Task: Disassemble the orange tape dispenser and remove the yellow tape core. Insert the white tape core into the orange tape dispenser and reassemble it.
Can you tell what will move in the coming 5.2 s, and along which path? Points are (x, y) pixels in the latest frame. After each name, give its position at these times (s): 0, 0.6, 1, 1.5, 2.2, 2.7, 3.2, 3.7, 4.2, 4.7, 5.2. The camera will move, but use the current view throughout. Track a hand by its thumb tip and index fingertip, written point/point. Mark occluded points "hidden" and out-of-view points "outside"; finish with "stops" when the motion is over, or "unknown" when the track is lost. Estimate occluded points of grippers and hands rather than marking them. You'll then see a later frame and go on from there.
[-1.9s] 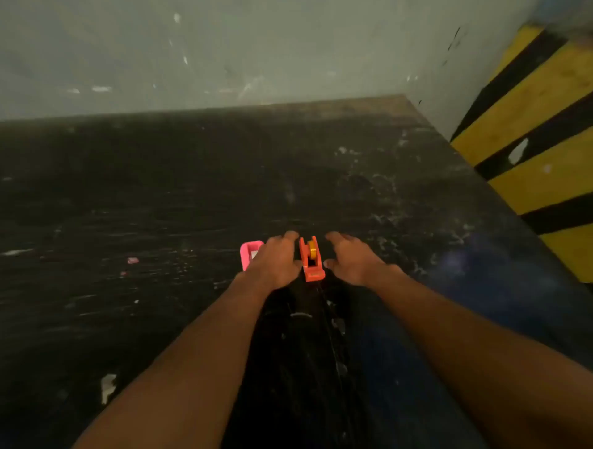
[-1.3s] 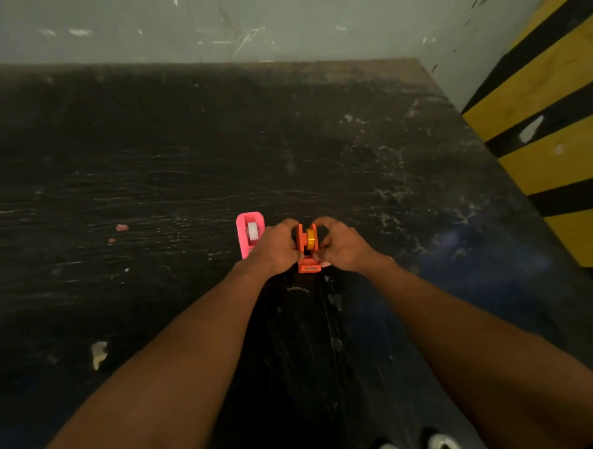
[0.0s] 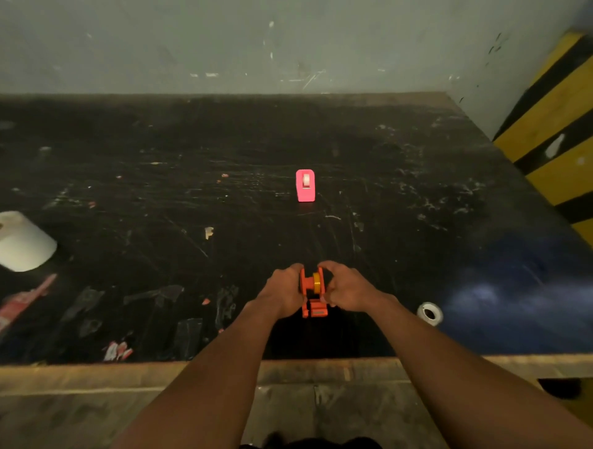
orange tape dispenser body with cutter: (319, 296) (326, 300) (325, 301) (326, 300) (324, 301) (326, 300) (326, 298) (326, 298) (326, 298) (326, 298) (334, 295)
orange tape dispenser side cover: (304, 293) (289, 295) (272, 298) (264, 301) stops
yellow tape roll: (317, 282) (322, 287) (322, 287) (323, 286) (322, 283) (302, 280) (313, 274) (356, 288) (384, 306) (394, 313) (392, 313)
white tape roll: (389, 309) (389, 309) (389, 309) (389, 309) (389, 309) (389, 309) (387, 309) (384, 309) (410, 288) (422, 289) (390, 286)
left hand: (302, 296)/(306, 274) (288, 300)/(288, 270) (268, 305)/(268, 272) (252, 295)/(240, 259) (321, 290)/(317, 274) (303, 285)/(299, 276) (317, 279)/(313, 264) (358, 299)/(361, 273) (385, 317)/(382, 292) (398, 326)/(391, 294) (377, 312)/(370, 279)
right hand: (323, 300)/(317, 265) (327, 303)/(323, 271) (327, 300)/(322, 269) (326, 302)/(325, 267) (327, 301)/(323, 271) (327, 302)/(325, 269) (339, 294)/(349, 264) (379, 315)/(384, 294) (411, 294)/(409, 277) (423, 294)/(422, 278) (391, 280)/(395, 277)

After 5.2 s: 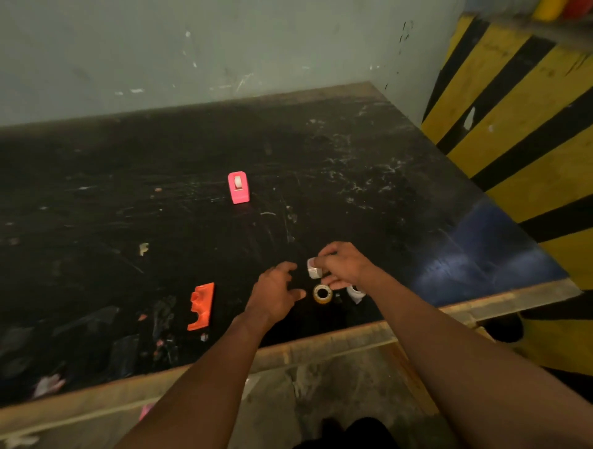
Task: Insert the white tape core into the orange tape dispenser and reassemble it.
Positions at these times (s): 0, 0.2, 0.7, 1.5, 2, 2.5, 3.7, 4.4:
orange tape dispenser body with cutter: (275, 287) (277, 285) (274, 287) (274, 297) (280, 294) (269, 292) (281, 260) (271, 269)
white tape roll: (315, 268) (287, 278) (253, 310) (256, 273) (245, 271) (215, 276) (235, 252) (247, 253)
left hand: (303, 294)/(296, 265) (282, 302)/(277, 269) (253, 325)/(260, 296) (258, 284)/(253, 263) (249, 282)/(242, 263) (219, 289)/(215, 267) (240, 264)/(235, 242) (248, 268)/(246, 246)
right hand: (309, 261)/(315, 258) (286, 266)/(293, 271) (253, 299)/(261, 302) (277, 293)/(276, 284) (275, 287)/(272, 278) (250, 288)/(246, 281) (266, 247)/(261, 248) (261, 258)/(263, 244)

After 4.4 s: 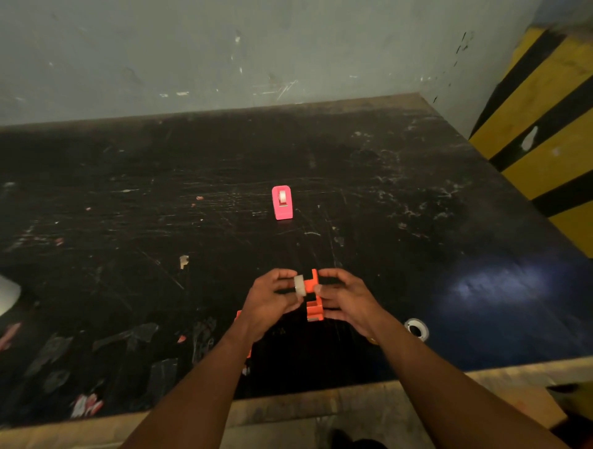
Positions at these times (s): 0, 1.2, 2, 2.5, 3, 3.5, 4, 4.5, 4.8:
orange tape dispenser body with cutter: (315, 296) (297, 316) (300, 330) (302, 317) (305, 303) (288, 298) (279, 300) (273, 302) (273, 290)
orange tape dispenser side cover: (241, 326) (241, 326) (239, 305) (261, 316) (260, 299) (261, 299) (255, 300) (253, 302) (255, 290)
white tape roll: (300, 285) (293, 303) (298, 315) (299, 303) (303, 289) (282, 286) (274, 286) (268, 288) (269, 276)
left hand: (300, 301)/(299, 276) (267, 300)/(265, 272) (247, 316)/(241, 303) (260, 297)/(263, 289) (265, 281)/(273, 290) (269, 288)/(270, 274) (256, 289)/(261, 274) (258, 293)/(261, 271) (257, 284)/(258, 271)
right hand: (315, 291)/(315, 275) (300, 321)/(296, 294) (300, 330)/(298, 298) (303, 318)/(295, 288) (306, 305)/(299, 275) (288, 298)/(286, 277) (278, 300)/(276, 278) (272, 301)/(271, 278) (274, 301)/(271, 266)

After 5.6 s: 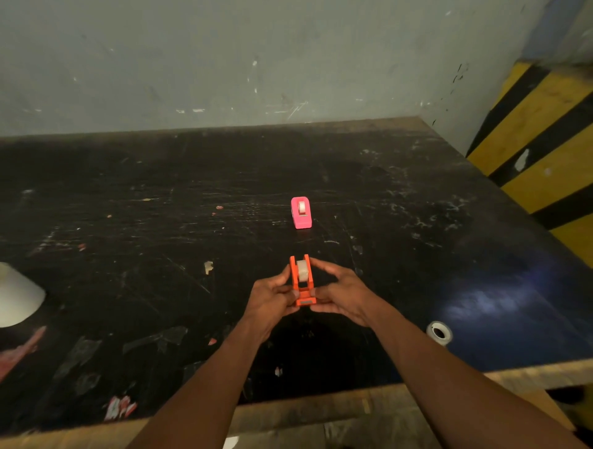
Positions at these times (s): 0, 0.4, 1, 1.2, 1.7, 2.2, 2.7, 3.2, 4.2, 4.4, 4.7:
orange tape dispenser body with cutter: (306, 283) (321, 261) (362, 193) (356, 179) (343, 166) (343, 161) (343, 159) (344, 167) stops
orange tape dispenser side cover: (295, 280) (312, 273) (342, 229) (340, 215) (333, 201) stops
white tape roll: (302, 270) (320, 267) (345, 230) (344, 217) (337, 203) stops
left hand: (298, 295)/(295, 265) (319, 288)/(308, 255) (349, 243)/(335, 221) (345, 228)/(333, 208) (335, 213)/(326, 195) (335, 211)/(332, 196) (337, 208)/(332, 197) (337, 209)/(327, 193) stops
right hand: (309, 295)/(307, 259) (319, 284)/(325, 253) (350, 241)/(346, 221) (349, 227)/(345, 209) (342, 213)/(339, 198) (341, 205)/(338, 193) (339, 197)/(337, 199) (344, 208)/(340, 209) (344, 226)/(342, 223) (343, 224)/(341, 222) (341, 222)/(341, 221)

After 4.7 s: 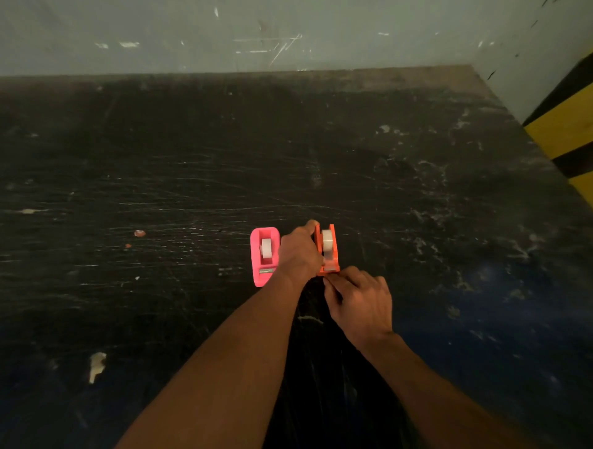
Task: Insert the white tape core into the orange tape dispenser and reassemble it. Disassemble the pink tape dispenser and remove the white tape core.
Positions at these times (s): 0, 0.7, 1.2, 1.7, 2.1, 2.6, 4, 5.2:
pink tape dispenser: (265, 256) (265, 256) (265, 256) (265, 256) (265, 256) (268, 262) outside outside
white tape roll: (266, 248) (266, 248) (266, 248) (266, 248) (266, 248) (269, 253) outside outside
left hand: (322, 259)/(312, 219) (330, 259)/(315, 220) (322, 258)/(311, 218) (283, 233)/(279, 204) (248, 251)/(241, 224) (253, 271)/(255, 238) outside outside
right hand: (330, 283)/(330, 281) (327, 274)/(325, 253) (326, 274)/(325, 251) (352, 256)/(359, 233) (292, 249)/(295, 229) (283, 265)/(279, 237) outside outside

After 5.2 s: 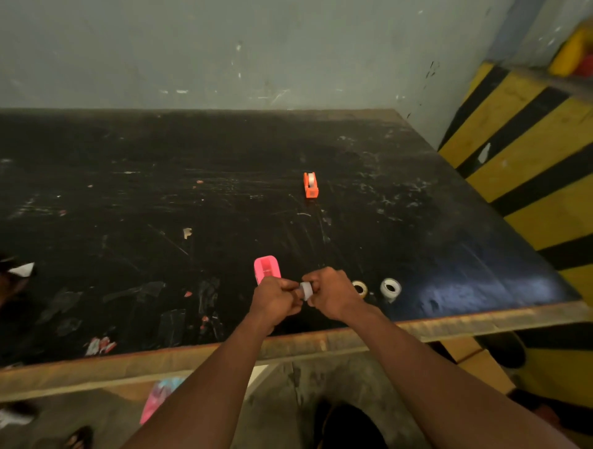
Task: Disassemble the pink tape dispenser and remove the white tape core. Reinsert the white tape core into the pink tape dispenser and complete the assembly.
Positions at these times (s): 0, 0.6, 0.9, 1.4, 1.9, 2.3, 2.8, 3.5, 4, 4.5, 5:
white tape roll: (307, 290) (337, 289) (329, 291) stops
white tape roll: (390, 288) (390, 288) (390, 288) (390, 288) (384, 293) (364, 282) (301, 303) (254, 315) (260, 297) (283, 262) (270, 255)
small translucent tape spindle: (299, 291) (314, 286) (314, 281) (319, 268) (351, 282) (335, 273) (282, 299) (247, 317) (257, 298) (281, 262) (270, 255)
left hand: (300, 293)/(303, 289) (314, 284)/(315, 284) (313, 278)/(316, 278) (320, 265)/(315, 259) (354, 279)/(350, 276) (334, 271)/(336, 266) (282, 301)/(285, 295) (246, 323)/(248, 309) (254, 305)/(256, 291) (277, 268)/(277, 259) (265, 260)/(266, 252)
right hand: (310, 300)/(301, 284) (339, 296)/(331, 278) (329, 299)/(328, 284) (348, 277)/(349, 260) (385, 296)/(378, 281) (357, 273)/(354, 269) (305, 306)/(294, 294) (258, 326)/(253, 302) (263, 306)/(262, 288) (290, 262)/(285, 257) (276, 258)/(274, 252)

